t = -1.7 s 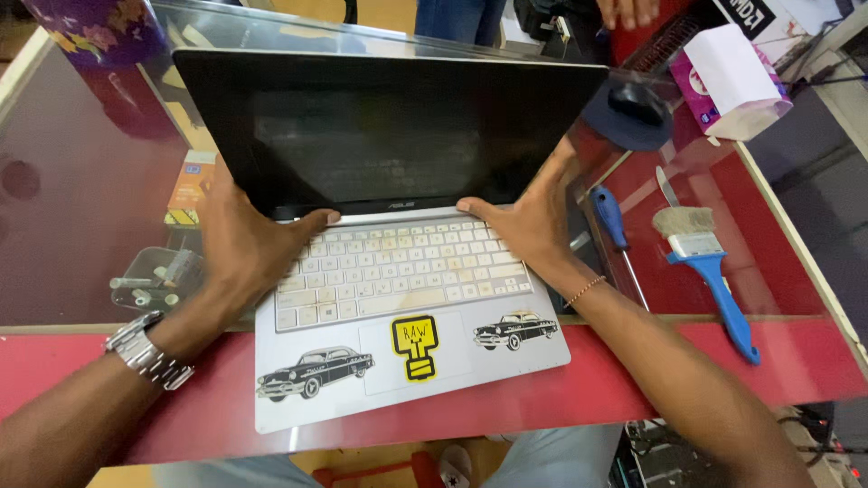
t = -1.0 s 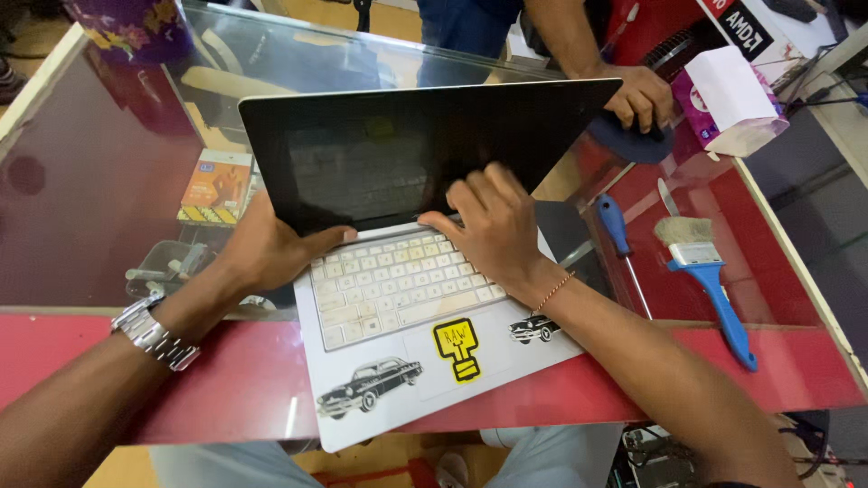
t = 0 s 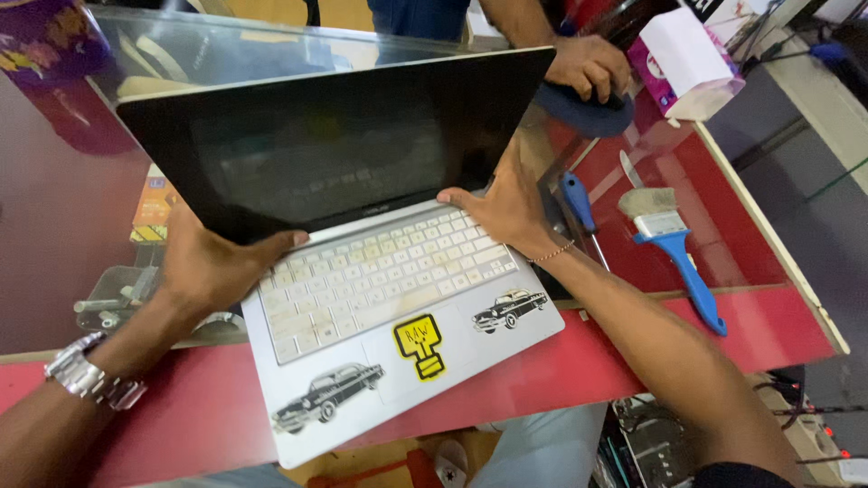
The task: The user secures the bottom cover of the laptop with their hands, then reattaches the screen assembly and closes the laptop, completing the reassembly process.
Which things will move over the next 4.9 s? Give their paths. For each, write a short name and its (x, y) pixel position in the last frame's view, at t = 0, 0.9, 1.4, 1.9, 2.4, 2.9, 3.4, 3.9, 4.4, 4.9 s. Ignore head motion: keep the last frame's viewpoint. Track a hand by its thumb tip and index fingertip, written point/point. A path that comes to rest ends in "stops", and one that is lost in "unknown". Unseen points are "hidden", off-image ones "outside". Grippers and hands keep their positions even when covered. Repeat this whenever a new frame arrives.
left hand: (297, 239)/(256, 202) (293, 249)/(297, 223) (291, 261)/(284, 265) (292, 265)/(261, 278) (301, 268)/(269, 285) (304, 265)/(267, 283) (314, 267)/(277, 278) (308, 267)/(276, 270) (292, 262)/(279, 243) (293, 260)/(273, 226)
right hand: (451, 196)/(496, 142) (368, 218)/(395, 220) (372, 212)/(392, 214) (376, 204)/(395, 218) (384, 207)/(400, 216) (353, 224)/(381, 226) (329, 238)/(355, 246) (316, 251)/(329, 258) (412, 185)/(435, 192) (427, 166)/(470, 141)

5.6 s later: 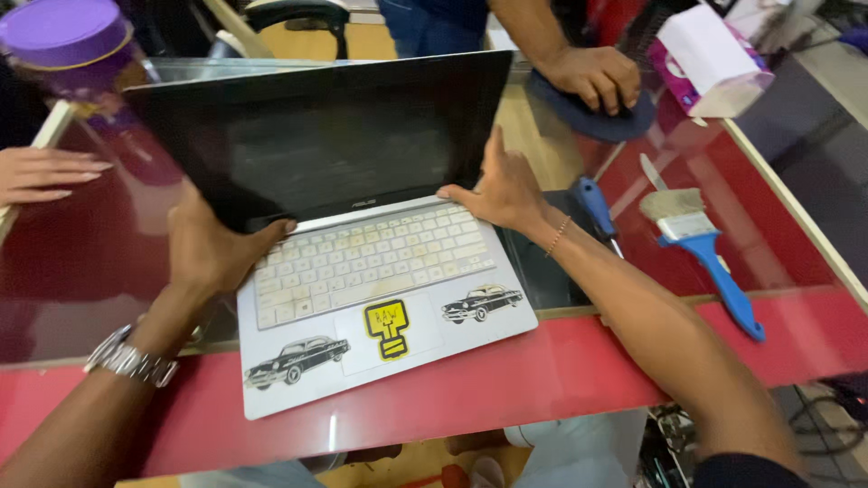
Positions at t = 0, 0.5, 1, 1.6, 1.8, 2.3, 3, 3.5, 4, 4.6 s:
silver ASUS laptop with stickers: (366, 230) (362, 229) (356, 231) (366, 232) (368, 249) (386, 244) (384, 238) (388, 236) (379, 238) (374, 236)
left hand: (282, 228)/(225, 184) (281, 230)/(189, 166) (273, 225)/(207, 163) (283, 232)/(267, 214) (284, 246)/(273, 230) (303, 257)/(304, 240) (295, 250)/(303, 240) (305, 251)/(301, 230) (305, 254)/(280, 227) (301, 252)/(271, 200)
right hand: (444, 196)/(494, 132) (454, 195)/(484, 137) (450, 189)/(481, 173) (421, 184)/(448, 162) (364, 246)/(377, 241) (325, 240)/(348, 248) (311, 240)/(325, 251) (323, 243)/(331, 248) (327, 236)/(335, 251) (462, 198)/(478, 160)

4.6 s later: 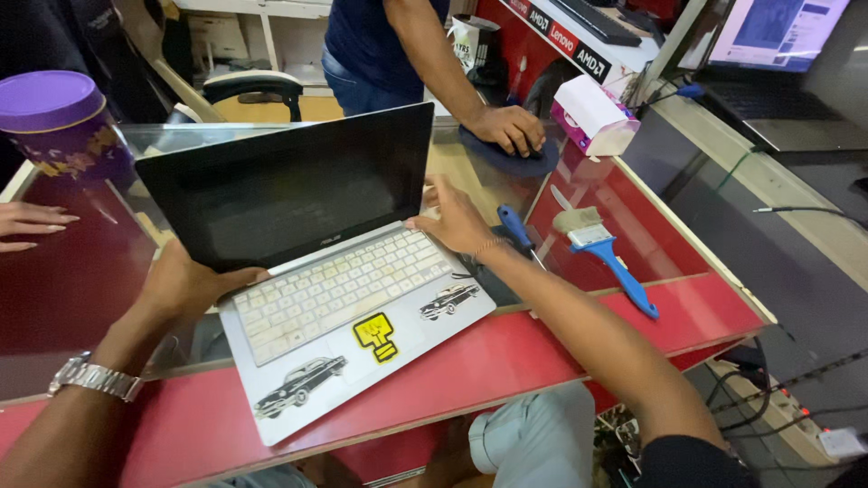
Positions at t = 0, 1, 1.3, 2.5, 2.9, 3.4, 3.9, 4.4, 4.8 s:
left hand: (266, 281)/(236, 240) (219, 276)/(207, 279) (250, 277)/(219, 250) (183, 213)/(166, 242) (175, 197)/(177, 189) (146, 182)/(171, 198) (181, 186)/(155, 221) (157, 130)/(180, 152) (227, 135)/(210, 107)
right hand: (406, 226)/(417, 195) (412, 235)/(416, 226) (389, 243)/(417, 200) (425, 180)/(443, 200) (423, 160)/(421, 154) (422, 156)/(426, 157) (424, 173)/(431, 177) (426, 123)/(424, 129) (399, 132)/(396, 125)

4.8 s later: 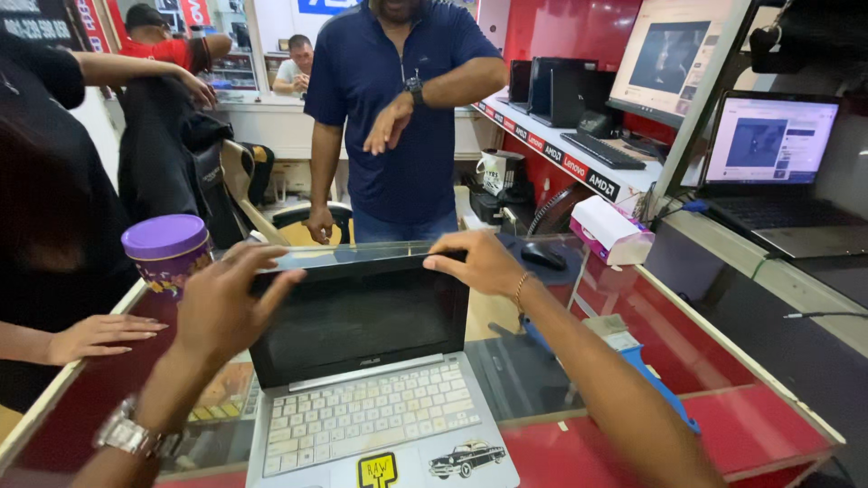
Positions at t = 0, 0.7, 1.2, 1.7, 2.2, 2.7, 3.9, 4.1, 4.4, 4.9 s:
silver ASUS laptop with stickers: (370, 377) (364, 389) (359, 387) (369, 380) (365, 366) (366, 381) (380, 385) (382, 384) (389, 392) (387, 392)
left hand: (297, 279)/(287, 260) (350, 275)/(321, 288) (316, 285)/(287, 287) (250, 273)/(245, 311) (280, 347)/(259, 366) (283, 383)/(273, 381) (301, 390)/(283, 400) (307, 394)/(281, 410) (332, 423)/(298, 439) (335, 450)/(320, 438)
right hand: (428, 268)/(426, 262) (389, 272)/(398, 273) (429, 275)/(429, 263) (475, 291)/(473, 297) (459, 327)/(467, 333) (455, 351)/(483, 353) (453, 336)/(484, 317) (420, 360)/(422, 359) (390, 374)/(392, 377) (382, 375)/(401, 376)

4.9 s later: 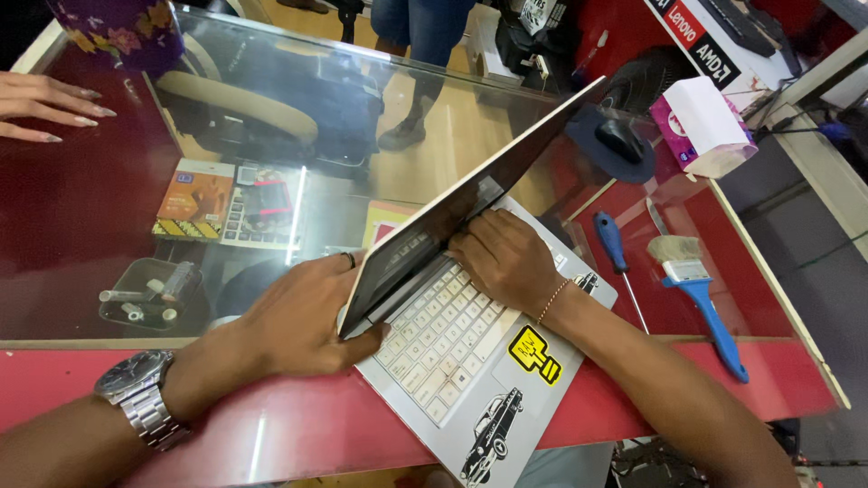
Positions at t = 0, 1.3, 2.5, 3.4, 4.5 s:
silver ASUS laptop with stickers: (454, 278) (447, 266) (453, 253) (469, 253) (456, 259)
left hand: (383, 335)/(363, 316) (355, 342)/(361, 330) (373, 366)/(372, 320) (358, 391)/(373, 366) (355, 293)/(365, 262)
right hand: (446, 252)/(467, 258) (439, 269)/(427, 257) (415, 282)/(446, 299) (397, 297)/(403, 295) (411, 283)/(412, 292)

